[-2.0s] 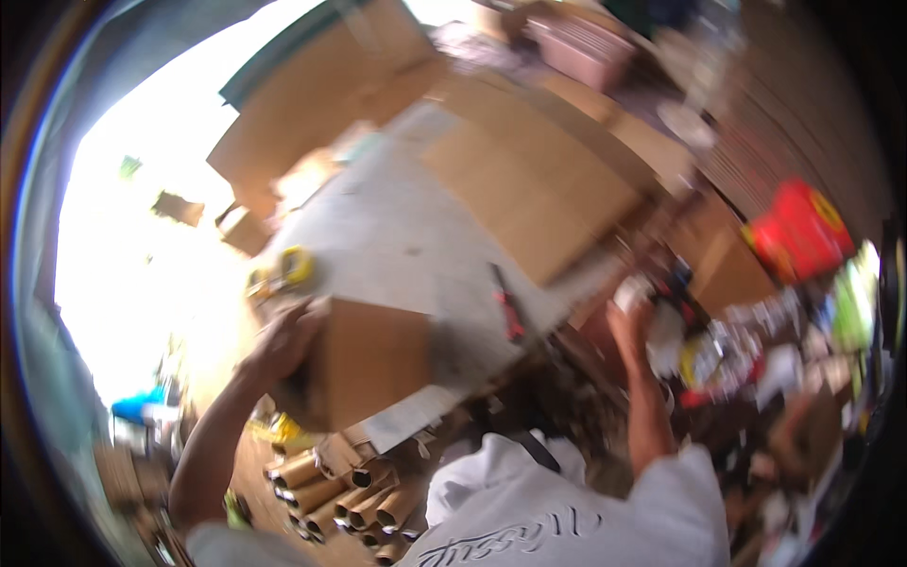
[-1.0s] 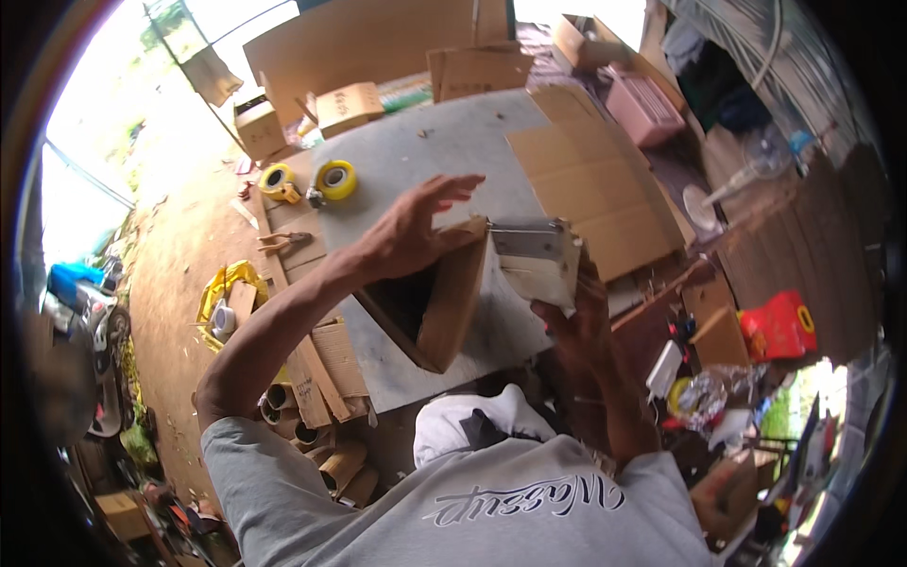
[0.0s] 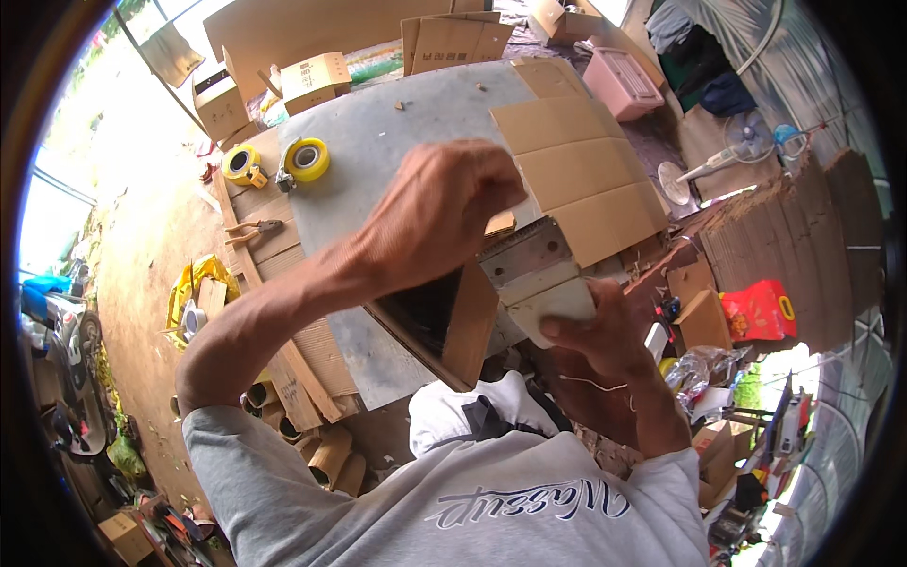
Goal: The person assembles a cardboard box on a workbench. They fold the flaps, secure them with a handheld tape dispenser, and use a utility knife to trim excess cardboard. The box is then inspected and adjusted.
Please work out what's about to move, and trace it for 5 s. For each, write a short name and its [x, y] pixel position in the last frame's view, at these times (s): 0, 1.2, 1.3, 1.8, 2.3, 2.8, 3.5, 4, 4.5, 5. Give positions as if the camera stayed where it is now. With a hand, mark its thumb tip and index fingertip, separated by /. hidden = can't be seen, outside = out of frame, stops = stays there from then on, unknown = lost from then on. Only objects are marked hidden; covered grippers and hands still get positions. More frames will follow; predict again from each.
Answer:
triangular cardboard box: [442, 315] [442, 315] [442, 315] [444, 306] [444, 299] [432, 290] [432, 290] [468, 310] [467, 309] [461, 315]
white handheld tape dispenser: [539, 281] [535, 285] [528, 290] [522, 317] [524, 316] [522, 317] [517, 300] [513, 289] [514, 293] [526, 320]
left hand: [510, 189]/[506, 189] [431, 141]/[428, 119] [431, 156]/[423, 134] [447, 230]/[431, 218] [443, 213]/[433, 201] [427, 229]/[457, 204] [409, 263]/[377, 185] [469, 302]/[419, 198] [470, 292]/[403, 206] [486, 285]/[462, 219]
right hand: [543, 331]/[541, 309] [552, 278]/[530, 307] [543, 281]/[526, 310] [533, 313]/[520, 340] [532, 313]/[520, 337] [530, 315]/[516, 339] [516, 288]/[504, 312] [503, 278]/[484, 294] [518, 280]/[493, 294] [543, 300]/[516, 311]

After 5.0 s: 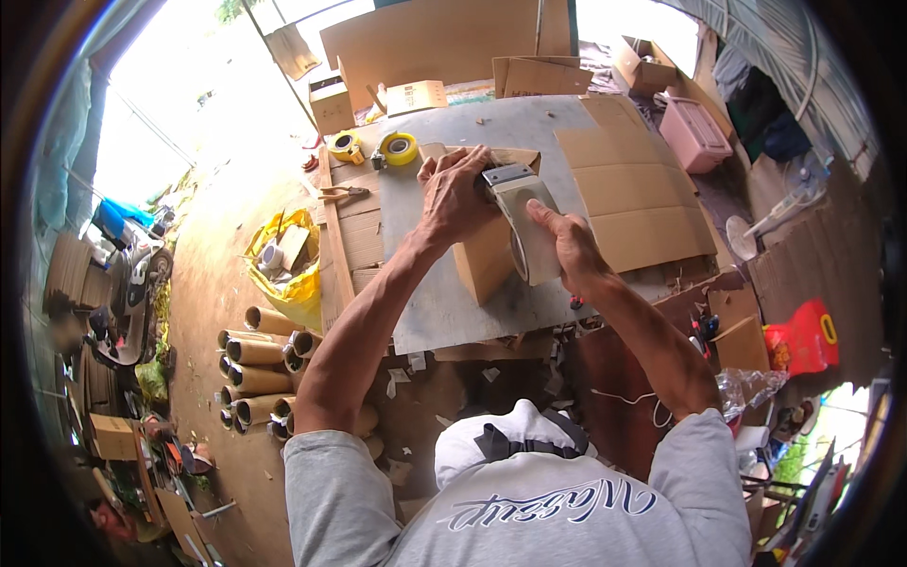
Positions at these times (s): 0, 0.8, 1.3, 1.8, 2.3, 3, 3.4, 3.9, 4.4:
triangular cardboard box: [482, 227] [483, 220] [483, 225] [484, 219] [485, 213] [492, 209] [492, 208] [477, 207] [484, 207]
white handheld tape dispenser: [526, 223] [544, 231] [530, 236] [522, 256] [523, 293] [504, 287] [509, 284] [517, 282] [535, 276]
left hand: [503, 203]/[488, 150] [481, 238]/[488, 157] [494, 224]/[504, 149] [492, 223]/[515, 163] [486, 213]/[506, 157] [503, 217]/[504, 159] [512, 206]/[506, 157] [505, 212]/[504, 153] [511, 199]/[511, 148]
right hand: [535, 199]/[521, 220] [550, 208]/[541, 228] [549, 210]/[534, 225] [551, 234]/[527, 244] [550, 277]/[523, 284] [525, 272]/[508, 274] [521, 292]/[517, 286] [521, 292]/[523, 276] [549, 242]/[532, 253]

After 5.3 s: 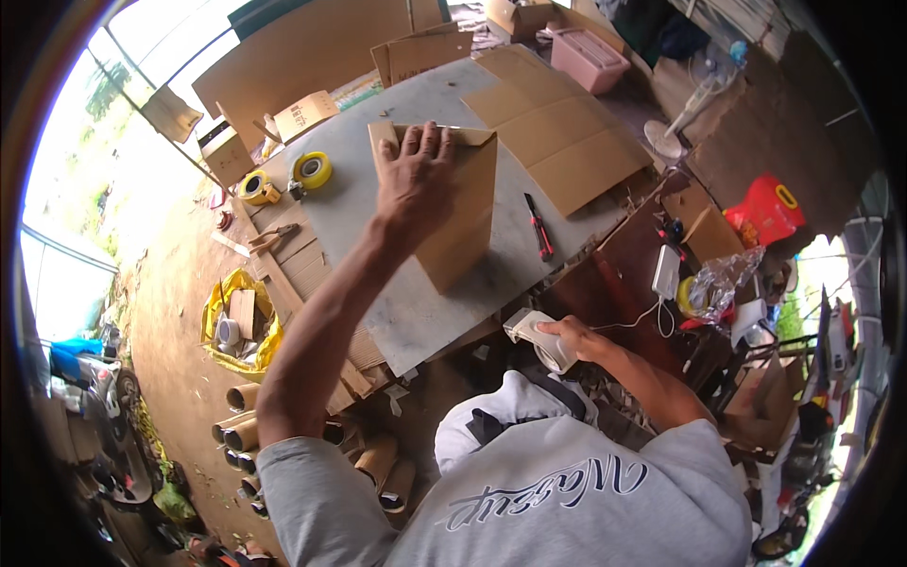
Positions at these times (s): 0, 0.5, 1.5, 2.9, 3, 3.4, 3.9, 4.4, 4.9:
triangular cardboard box: [446, 206] [437, 182] [431, 195] [468, 177] [467, 182] [469, 177] [451, 180] stops
white handheld tape dispenser: [540, 340] [543, 229] [547, 192] [539, 191] [537, 194] [553, 157] [556, 114] [519, 93] [504, 100]
left hand: [450, 188]/[448, 133] [424, 209]/[463, 169] [455, 173]/[412, 136] [478, 178]/[460, 124] [479, 177]/[462, 127] [470, 168]/[459, 124] [507, 90]/[504, 66] [478, 62]/[477, 64] [427, 77]/[418, 87]
right hand: [539, 326]/[534, 339] [544, 231]/[560, 240] [539, 192]/[549, 198] [534, 188]/[543, 194] [534, 188]/[542, 197] [556, 160]/[556, 171] [567, 137]/[574, 114] [534, 110]/[542, 93] [519, 77]/[513, 108]

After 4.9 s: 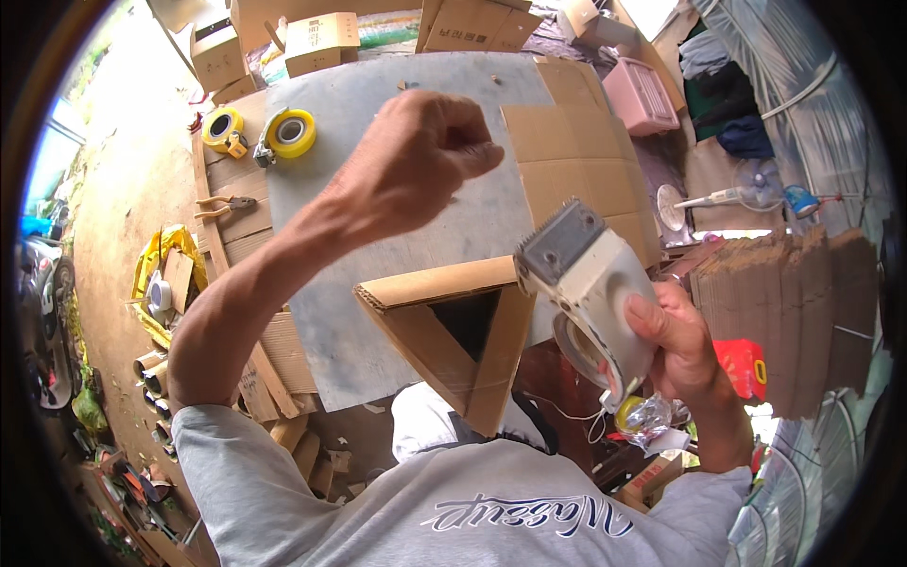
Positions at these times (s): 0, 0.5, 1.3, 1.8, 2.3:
triangular cardboard box: [456, 333] [456, 333] [449, 335] [436, 345] [431, 397]
white handheld tape dispenser: [588, 298] [575, 356] [557, 368] [558, 356] [546, 328]
left hand: [492, 159]/[469, 168] [440, 186]/[416, 199] [446, 279]/[419, 290] [493, 267]/[494, 255] [504, 319]/[465, 233]
right hand: [635, 297]/[590, 302] [617, 349]/[572, 366] [585, 368]/[551, 374] [586, 343]/[559, 355] [577, 297]/[543, 309]

